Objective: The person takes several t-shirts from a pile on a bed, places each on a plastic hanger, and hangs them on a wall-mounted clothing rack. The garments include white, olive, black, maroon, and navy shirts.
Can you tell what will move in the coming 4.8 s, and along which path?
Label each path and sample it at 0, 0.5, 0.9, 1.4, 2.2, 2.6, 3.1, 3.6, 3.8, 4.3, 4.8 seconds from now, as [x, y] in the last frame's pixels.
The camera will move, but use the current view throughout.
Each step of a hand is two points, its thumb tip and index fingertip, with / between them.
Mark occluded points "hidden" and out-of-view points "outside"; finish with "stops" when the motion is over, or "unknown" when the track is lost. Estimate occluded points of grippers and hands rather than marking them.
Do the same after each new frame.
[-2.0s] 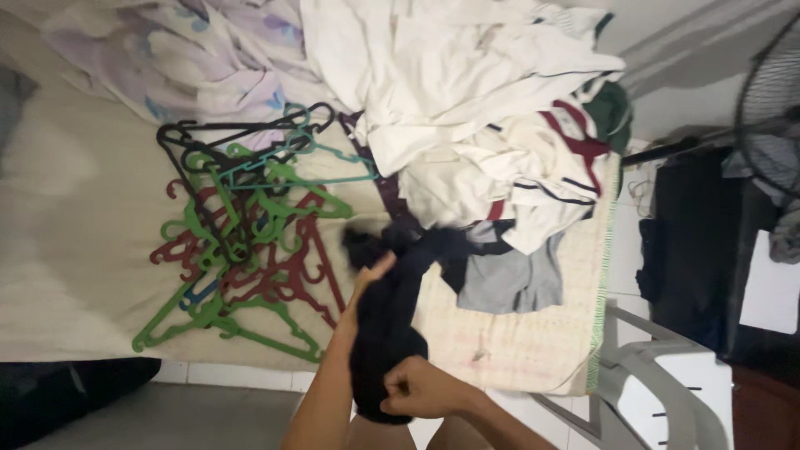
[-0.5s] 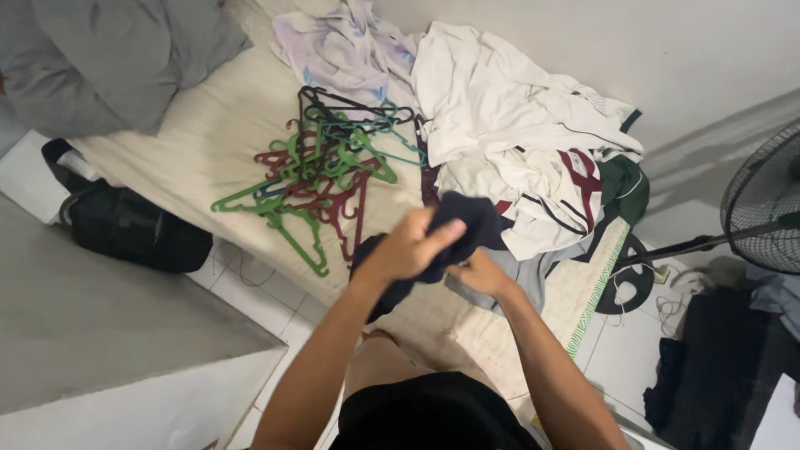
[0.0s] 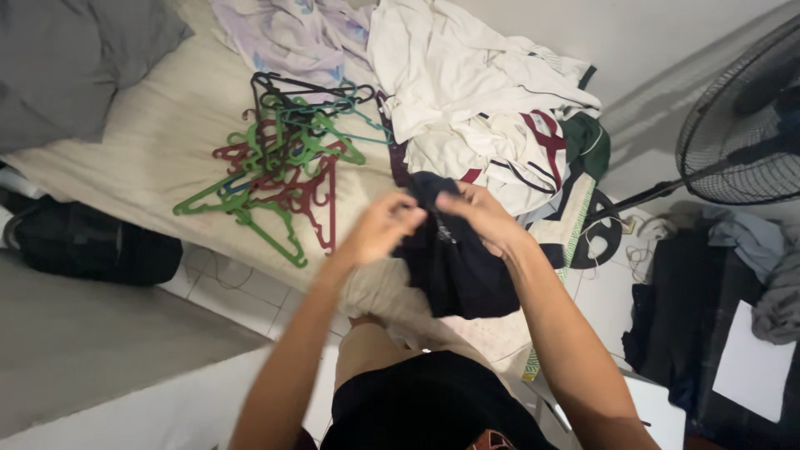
navy t-shirt with white print: [452, 256] [445, 249] [447, 254] [422, 247] [430, 235] [422, 235] [359, 195] [313, 206] [290, 197] [279, 201] [287, 184]
black plastic hanger: [269, 122] [269, 122] [269, 122] [269, 122] [269, 122] [269, 122] [269, 122] [269, 122] [269, 122] [271, 126] [235, 121]
left hand: [418, 215]/[413, 207] [425, 190]/[421, 208] [423, 195]/[418, 209] [410, 205]/[406, 188] [436, 238]/[416, 196] [363, 220]/[365, 216] [321, 252]/[330, 228] [254, 226]/[249, 212] [231, 219]/[230, 208] [239, 227]/[241, 222] [241, 189]/[243, 184]
right hand: [439, 200]/[428, 193] [468, 204]/[472, 206] [453, 209]/[463, 204] [469, 204]/[455, 210] [434, 219]/[437, 211] [487, 200]/[457, 180] [434, 243]/[427, 244] [339, 198]/[333, 195] [304, 179]/[305, 183] [284, 164]/[301, 148] [287, 163]/[291, 173]

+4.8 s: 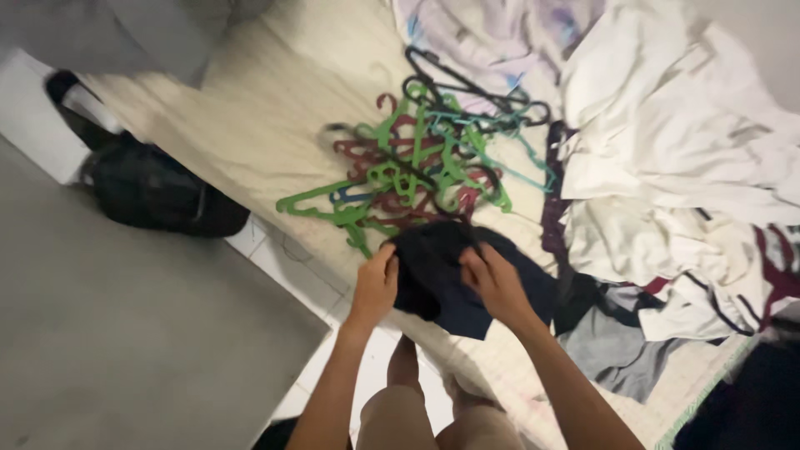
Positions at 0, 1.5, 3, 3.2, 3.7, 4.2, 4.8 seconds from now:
navy t-shirt with white print: [460, 278] outside [661, 406] [587, 357] [610, 448] outside outside
black plastic hanger: [422, 185] outside [684, 227] [645, 202] [651, 266] [532, 383] outside
left hand: [395, 259]/[395, 248] outside [524, 261]/[524, 213] [494, 240]/[465, 218] [516, 356]/[488, 308] outside outside
right hand: [472, 257]/[468, 265] outside/[718, 445] outside outside outside outside/[787, 381] outside

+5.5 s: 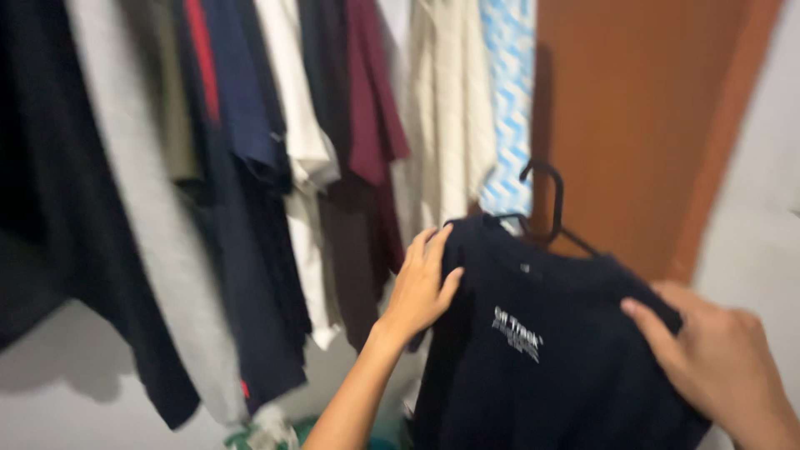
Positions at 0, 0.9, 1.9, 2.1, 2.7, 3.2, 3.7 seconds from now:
navy t-shirt with white print: [550, 356] [408, 108] [378, 57] [385, 27] hidden hidden hidden
black plastic hanger: [548, 233] outside hidden hidden hidden hidden hidden
maroon t-shirt: [372, 112] [290, 66] [325, 32] [325, 32] hidden hidden hidden
left hand: [459, 271]/[447, 225] [273, 21]/[240, 15] [367, 43]/[353, 9] [415, 81]/[396, 47] outside unknown
right hand: [637, 312]/[654, 305] outside outside [400, 67]/[410, 43] outside unknown

